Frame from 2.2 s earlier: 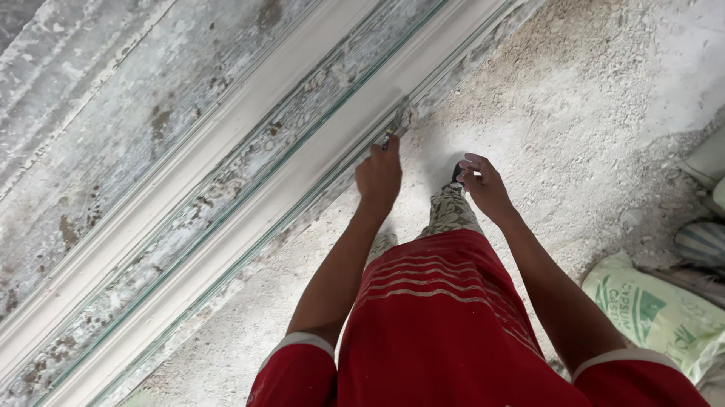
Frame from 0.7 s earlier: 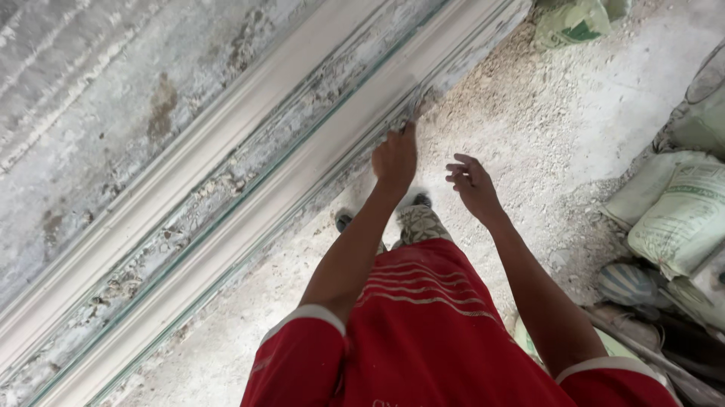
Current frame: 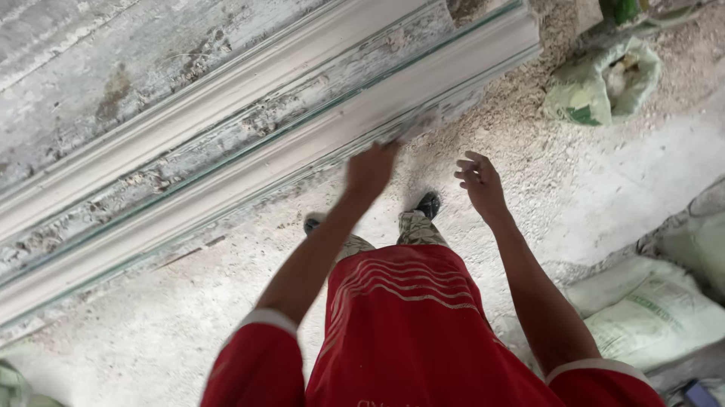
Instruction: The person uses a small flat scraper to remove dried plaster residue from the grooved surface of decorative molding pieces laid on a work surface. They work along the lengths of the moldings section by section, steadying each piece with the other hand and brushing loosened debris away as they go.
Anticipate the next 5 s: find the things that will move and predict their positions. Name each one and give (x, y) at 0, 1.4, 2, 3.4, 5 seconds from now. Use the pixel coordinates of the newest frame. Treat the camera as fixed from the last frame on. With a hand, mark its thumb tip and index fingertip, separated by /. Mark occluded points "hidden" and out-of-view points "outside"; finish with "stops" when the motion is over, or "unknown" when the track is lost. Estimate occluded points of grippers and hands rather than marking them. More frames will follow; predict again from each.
small flat metal scraper: (404, 132) (469, 104) (519, 79) outside hidden
left hand: (392, 153)/(394, 143) (475, 118)/(474, 107) (519, 85)/(517, 81) outside unknown
right hand: (464, 167)/(465, 149) (520, 155)/(519, 140) (521, 159)/(519, 146) (500, 136)/(498, 126) (497, 102)/(499, 90)

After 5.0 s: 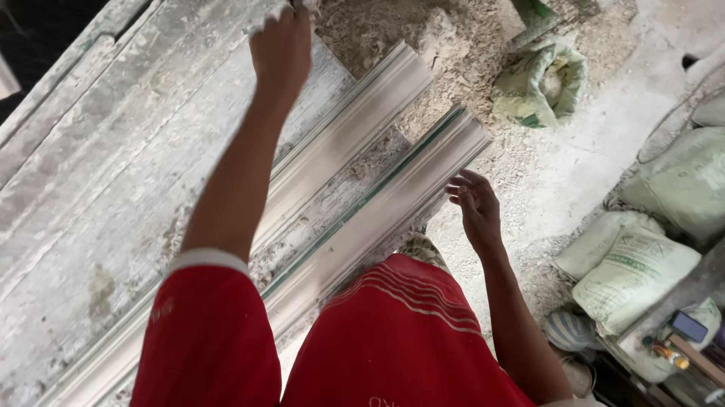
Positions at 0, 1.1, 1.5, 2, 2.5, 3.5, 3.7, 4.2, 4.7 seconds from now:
small flat metal scraper: hidden (354, 309) (300, 370) outside (191, 380) outside (233, 362) (264, 334) (294, 314)
right hand: (462, 188)/(460, 173) (403, 255)/(398, 251) (337, 303)/(339, 298) (287, 315)/(313, 280) (281, 305)/(312, 273) (276, 311)/(309, 278) (277, 312)/(310, 277) (274, 322)/(302, 283) (283, 313)/(299, 281)

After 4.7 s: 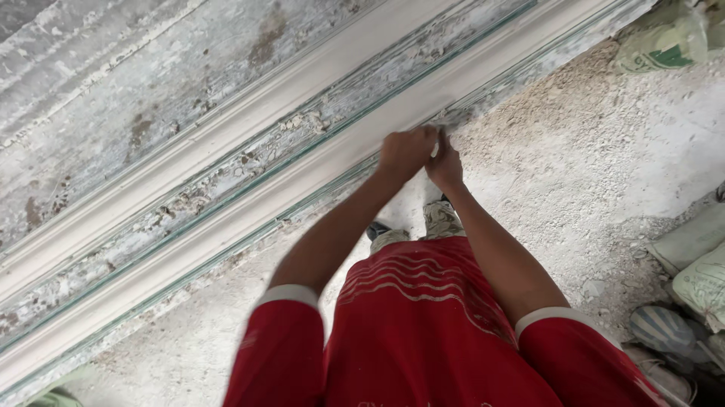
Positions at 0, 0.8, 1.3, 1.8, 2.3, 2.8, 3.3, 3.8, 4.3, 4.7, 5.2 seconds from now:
small flat metal scraper: (444, 123) (379, 150) (399, 135) (445, 115) (425, 134) (458, 125) (455, 128) (470, 116) (461, 101) (460, 101) (475, 91)
left hand: (420, 145)/(423, 134) (367, 162)/(358, 162) (403, 140)/(390, 141) (428, 128)/(416, 124) (405, 149)/(408, 131) (432, 153)/(443, 129) (435, 151)/(447, 124) (455, 139)/(463, 112) (451, 118)/(454, 100) (447, 114)/(448, 99) (465, 105)/(467, 89)
right hand: (414, 145)/(443, 109) (448, 157)/(456, 123) (501, 116)/(522, 84) (505, 104)/(529, 70) (509, 106)/(528, 75) (516, 102)/(529, 76) (516, 103)/(528, 73) stops

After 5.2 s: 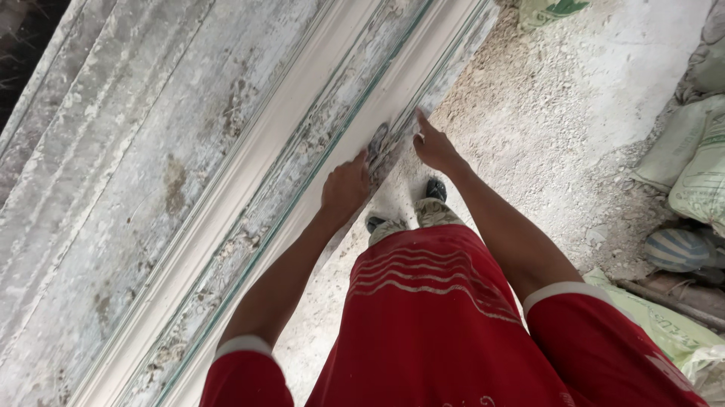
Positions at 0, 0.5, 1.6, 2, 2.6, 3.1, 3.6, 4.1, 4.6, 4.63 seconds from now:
small flat metal scraper: (373, 149) (376, 144) (385, 125) (385, 140) (395, 149) (396, 150) (395, 146) (392, 154) (401, 140) (400, 142)
left hand: (368, 166)/(366, 148) (372, 162)/(370, 143) (378, 145)/(377, 129) (374, 160)/(374, 140) (379, 176)/(379, 154) (378, 182)/(380, 155) (387, 164)/(387, 145) (386, 169)/(385, 152) (391, 158)/(390, 142) (392, 156)/(390, 142)
right hand: (415, 135)/(419, 101) (415, 136)/(416, 104) (422, 138)/(413, 114) (425, 141)/(410, 118) (426, 137)/(409, 119) (424, 142)/(413, 122) (493, 45)/(492, 29) (477, 19)/(472, 13) stops

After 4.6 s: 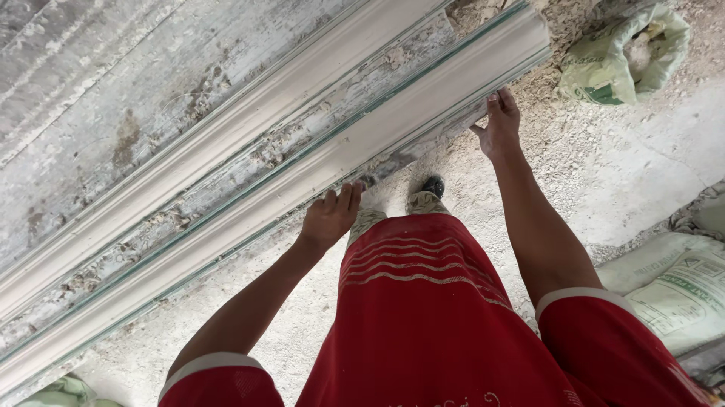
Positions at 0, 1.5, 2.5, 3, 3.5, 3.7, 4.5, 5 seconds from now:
small flat metal scraper: (361, 184) (368, 167) (364, 166) (366, 163) (484, 91) (389, 146) (379, 157) (542, 67)
left hand: (348, 194)/(352, 180) (350, 188)/(357, 170) (346, 187)/(353, 169) (356, 176)/(363, 157) (474, 100)/(486, 83) (374, 161)/(382, 146) (364, 169)/(379, 147) (525, 84)/(530, 69)
right hand: (490, 88)/(492, 75) (490, 90)/(491, 81) (486, 95)/(488, 85) (486, 94)/(489, 85) (485, 88)/(484, 77) (483, 90)/(486, 81) (478, 93)/(478, 85) (485, 83)/(481, 75)

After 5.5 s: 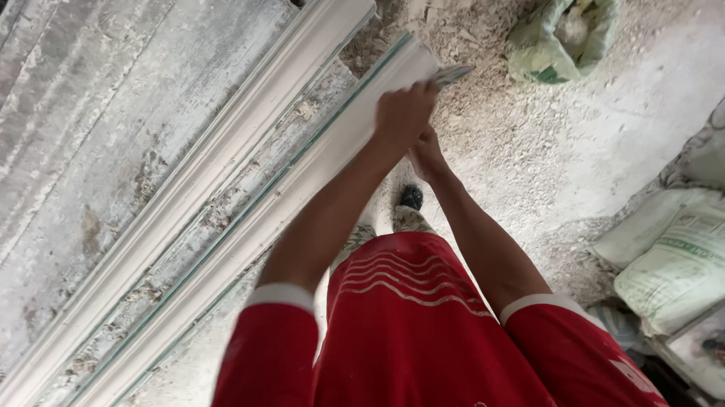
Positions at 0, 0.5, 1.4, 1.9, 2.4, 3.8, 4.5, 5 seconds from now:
small flat metal scraper: (442, 79) outside (276, 11) outside (310, 45) outside outside outside
left hand: (425, 104)/(425, 82) outside (265, 41)/(273, 12) outside (298, 65)/(296, 33) outside outside outside
right hand: (386, 106)/(385, 104) (444, 108)/(447, 113) (470, 90)/(492, 75) (441, 104)/(452, 92) (438, 143)/(434, 151) (215, 405)/(225, 391) outside outside

